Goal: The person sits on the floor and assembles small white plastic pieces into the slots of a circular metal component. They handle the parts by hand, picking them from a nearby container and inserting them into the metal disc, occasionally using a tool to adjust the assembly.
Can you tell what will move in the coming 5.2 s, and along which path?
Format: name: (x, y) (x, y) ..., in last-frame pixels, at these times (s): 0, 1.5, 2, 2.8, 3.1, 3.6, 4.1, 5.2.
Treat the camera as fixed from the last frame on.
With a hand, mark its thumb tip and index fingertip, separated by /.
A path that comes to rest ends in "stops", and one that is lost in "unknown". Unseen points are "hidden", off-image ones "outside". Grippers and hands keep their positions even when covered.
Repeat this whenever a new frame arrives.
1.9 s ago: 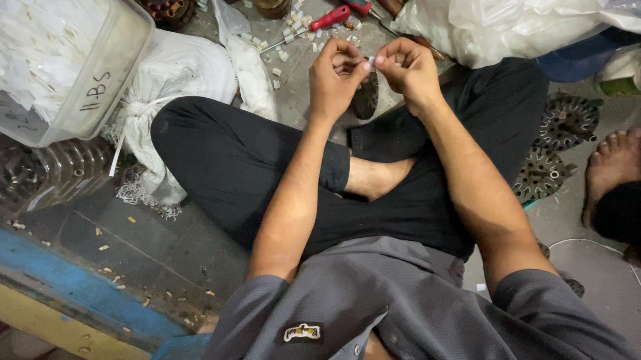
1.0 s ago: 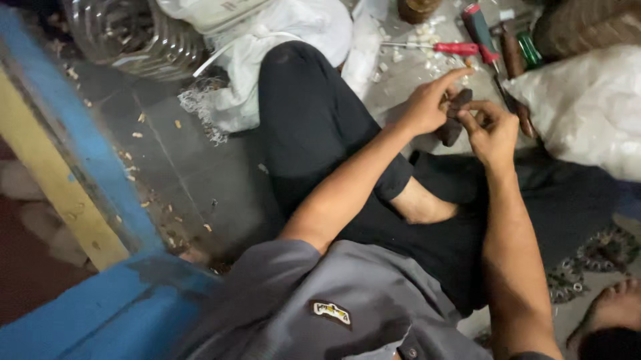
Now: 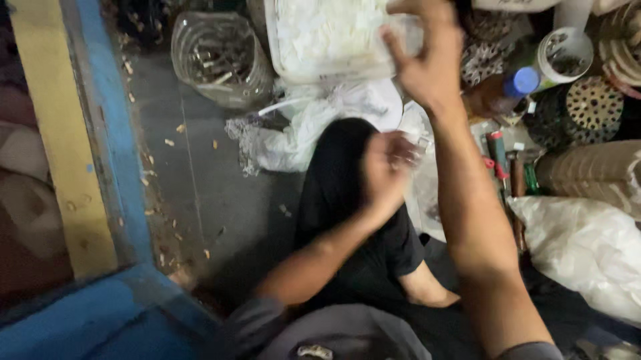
clear plastic tub of white pieces: (340, 38) (450, 250) (448, 259) (454, 272) (337, 164) (392, 82) hidden hidden
dark slotted metal disc with shaft: hidden (456, 180) (456, 180) (456, 180) (438, 170) (500, 239) outside outside
left hand: (403, 158)/(405, 138) (480, 247)/(487, 212) (481, 253)/(487, 214) (429, 243)/(437, 206) (337, 179)/(342, 134) (407, 166)/(416, 136) (513, 292)/(503, 312) (508, 279)/(491, 303)
right hand: (388, 35)/(402, 18) outside outside (567, 331)/(591, 329) (461, 186)/(474, 171) (544, 271)/(558, 258) outside outside

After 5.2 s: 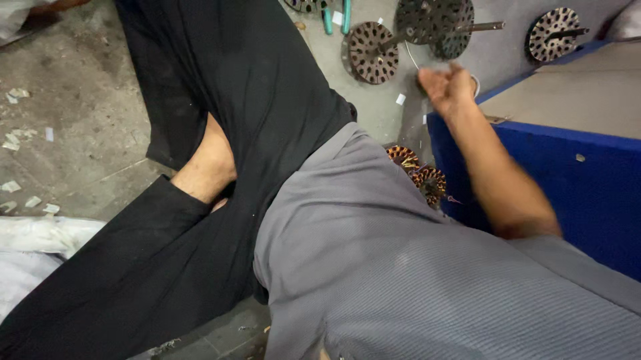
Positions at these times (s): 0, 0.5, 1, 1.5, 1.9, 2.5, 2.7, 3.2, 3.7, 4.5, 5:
dark slotted metal disc with shaft: (456, 32) (489, 11) outside (50, 100) hidden hidden hidden hidden hidden (39, 118) (39, 118)
handful of small white plastic pieces: hidden hidden hidden hidden hidden hidden outside outside outside (198, 212) (259, 145)
left hand: (222, 89)/(266, 93) (231, 90)/(273, 95) (139, 157)/(164, 142) outside outside outside outside outside outside (149, 292)/(104, 288) unknown
right hand: (456, 63)/(439, 64) (493, 28)/(489, 22) outside (45, 124)/outside outside outside outside outside outside (155, 205)/(158, 218) (227, 118)/(239, 143)

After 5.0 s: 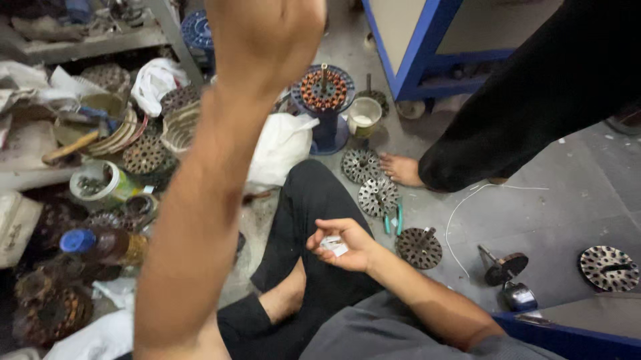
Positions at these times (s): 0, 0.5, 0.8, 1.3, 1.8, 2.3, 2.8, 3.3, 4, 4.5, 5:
copper-wound stator with shaft: hidden (493, 44) (330, 161) (271, 190) (222, 244) outside outside outside outside stops
handful of small white plastic pieces: (334, 245) (361, 232) (353, 221) (340, 204) (327, 218) (290, 207) (278, 215) (250, 228) (258, 200) (244, 198) (245, 191)
right hand: (321, 220)/(322, 237) (343, 201)/(362, 219) (348, 176)/(336, 186) (325, 178)/(308, 186) (305, 184)/(325, 204) (277, 184)/(292, 215) (262, 186)/(282, 218) (234, 203)/(233, 228) (234, 183)/(249, 198) (223, 212)/(222, 205) (224, 200)/(225, 194)

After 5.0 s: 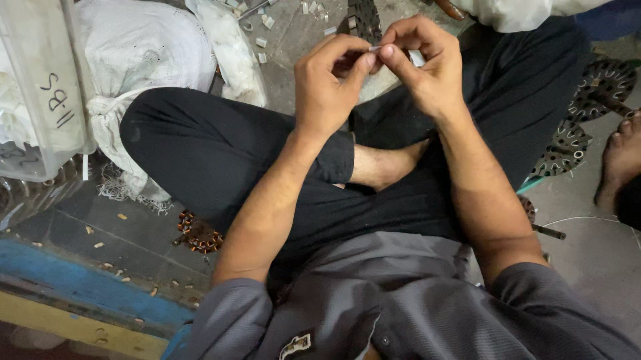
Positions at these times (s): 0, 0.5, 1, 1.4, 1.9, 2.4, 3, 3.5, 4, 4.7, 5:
dark slotted metal disc with shaft: (364, 20) (364, 20) (351, 44) (351, 42) (355, 41) (362, 64) (362, 64) (362, 64) (351, 48) (351, 43) (357, 52)
handful of small white plastic pieces: (416, 58) (405, 55) (391, 45) (381, 37) (394, 34) (408, 48) (421, 35) (410, 44) hidden hidden hidden
left hand: (373, 52)/(369, 46) (360, 56)/(355, 54) (338, 43)/(333, 24) (340, 49)/(336, 28) (335, 35)/(333, 13) (367, 36)/(367, 29) (373, 33)/(373, 21) (360, 46)/(360, 41) (347, 23)/(337, 33) (338, 43)/(339, 27) (352, 39)/(360, 20)
right hand: (382, 50)/(387, 42) (367, 55)/(373, 39) (360, 34)/(358, 24) (360, 38)/(358, 18) (366, 23)/(361, 23) outside/(376, 18) (384, 26)/(392, 22) (370, 47)/(373, 35) (359, 53)/(357, 40) (358, 46)/(359, 38) (408, 2)/(365, 9)

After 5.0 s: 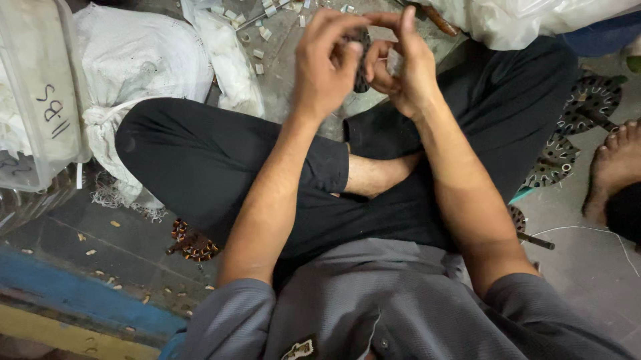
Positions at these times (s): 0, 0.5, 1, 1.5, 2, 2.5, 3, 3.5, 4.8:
dark slotted metal disc with shaft: (360, 60) (360, 60) (360, 60) (360, 60) (360, 60) (352, 55) (357, 59) (370, 73) (370, 73)
handful of small white plastic pieces: hidden (395, 77) (397, 70) (399, 63) hidden hidden hidden (400, 68) (399, 57)
left hand: (353, 51)/(361, 33) (385, 72)/(387, 64) (365, 41)/(372, 40) (367, 56)/(364, 52) (352, 41)/(340, 28) (341, 51)/(340, 47) (338, 58)/(340, 44) (373, 51)/(373, 41) (365, 58)/(361, 58)
right hand: (407, 18)/(366, 22) (418, 15)/(365, 38) (374, 55)/(378, 49) (374, 49)/(382, 45) (376, 45)/(377, 30) (360, 60)/(356, 50) (364, 62)/(368, 52) (368, 62)/(370, 57) (374, 57)/(380, 57)

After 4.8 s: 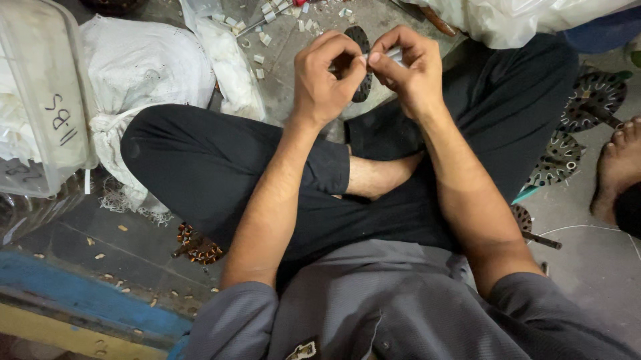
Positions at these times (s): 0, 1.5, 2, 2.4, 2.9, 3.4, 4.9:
handful of small white plastic pieces: (395, 55) hidden (400, 53) (402, 54) (394, 61) (393, 58) (380, 63)
left hand: (361, 57)/(357, 57) (356, 44)/(356, 30) (363, 32)/(361, 28) (368, 48)/(367, 40) (359, 60)/(357, 58) (350, 44)/(340, 34) (342, 55)/(344, 41)
right hand: (370, 56)/(376, 55) (367, 53)/(373, 25) (375, 61)/(377, 35) (376, 46)/(379, 43) (369, 60)/(376, 59) (366, 60)/(369, 48) (362, 58)/(365, 52)

